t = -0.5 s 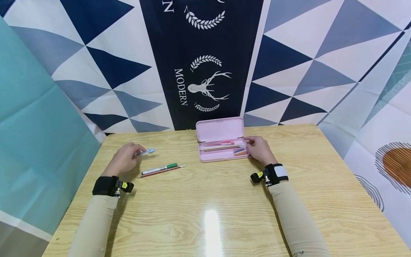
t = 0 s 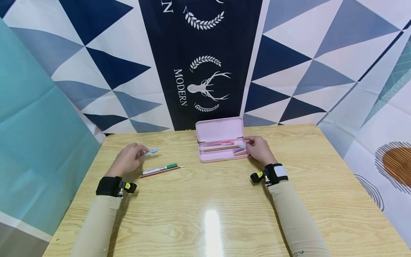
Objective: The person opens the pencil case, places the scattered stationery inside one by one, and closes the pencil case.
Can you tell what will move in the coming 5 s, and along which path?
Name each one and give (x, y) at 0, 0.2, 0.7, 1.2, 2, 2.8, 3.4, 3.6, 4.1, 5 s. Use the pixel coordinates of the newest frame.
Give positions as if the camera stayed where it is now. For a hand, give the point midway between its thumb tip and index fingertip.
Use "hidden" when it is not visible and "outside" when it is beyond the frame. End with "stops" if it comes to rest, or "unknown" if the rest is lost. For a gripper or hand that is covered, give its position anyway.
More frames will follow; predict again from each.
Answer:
light blue correction tape: (149, 152) (150, 152) (153, 152) (159, 150) (168, 150) (179, 151) (185, 151) (188, 151) (197, 150) (208, 150)
left hand: (151, 155) (152, 155) (155, 154) (161, 152) (171, 152) (181, 153) (187, 153) (189, 153) (198, 151) (208, 150)

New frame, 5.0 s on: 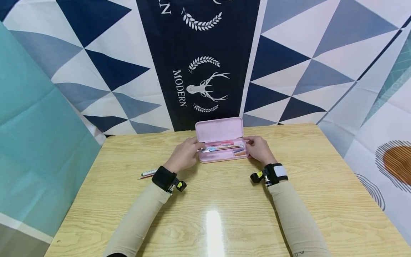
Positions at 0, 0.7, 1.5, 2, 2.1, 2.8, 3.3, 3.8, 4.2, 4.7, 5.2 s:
light blue correction tape: (207, 151) (216, 152) (221, 151) (221, 153) (221, 153) (220, 155) (220, 156) (219, 156) (214, 156) stops
left hand: (207, 151) (217, 153) (223, 152) (222, 154) (222, 154) (221, 157) (221, 156) (221, 156) (222, 152) (220, 151) (211, 155)

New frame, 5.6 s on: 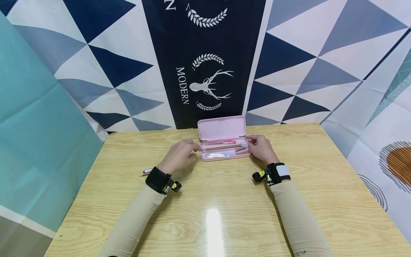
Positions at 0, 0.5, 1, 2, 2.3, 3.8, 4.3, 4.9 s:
white marker with green cap: (148, 171) (148, 171) (148, 171) (148, 171) (148, 171) (162, 166) (159, 163) (159, 156)
left hand: (204, 153) (193, 156) (183, 159) (164, 165) (164, 166) (164, 167) (162, 164) (162, 157)

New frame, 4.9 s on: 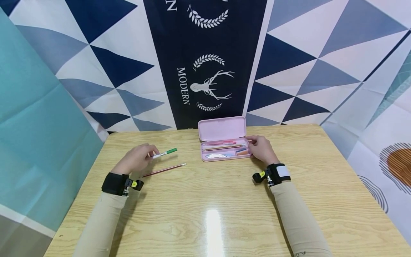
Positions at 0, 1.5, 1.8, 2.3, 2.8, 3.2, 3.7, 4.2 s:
white marker with green cap: (160, 155) (178, 148) (183, 147) (191, 145) (200, 144) (206, 143) (212, 141) (217, 140)
left hand: (162, 157) (180, 150) (185, 148) (193, 147) (203, 145) (208, 145) (213, 143) (220, 142)

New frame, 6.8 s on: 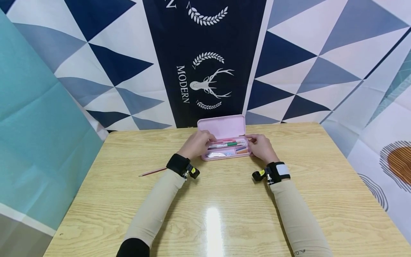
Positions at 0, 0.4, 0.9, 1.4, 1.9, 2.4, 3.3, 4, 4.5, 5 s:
left hand: (220, 143) (216, 142) (205, 148) (193, 151) (181, 155) (169, 162) (165, 173) stops

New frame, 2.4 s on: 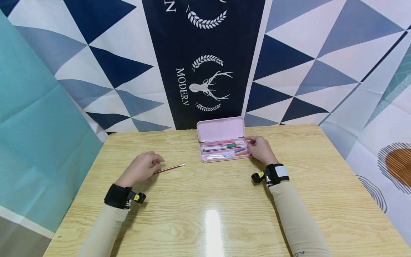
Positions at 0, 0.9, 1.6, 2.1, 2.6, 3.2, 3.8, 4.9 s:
red pencil with eraser: (163, 171) (163, 170) (161, 170) (160, 170) (160, 164) (160, 156) (167, 152) (183, 146)
left hand: (168, 164) (164, 175) stops

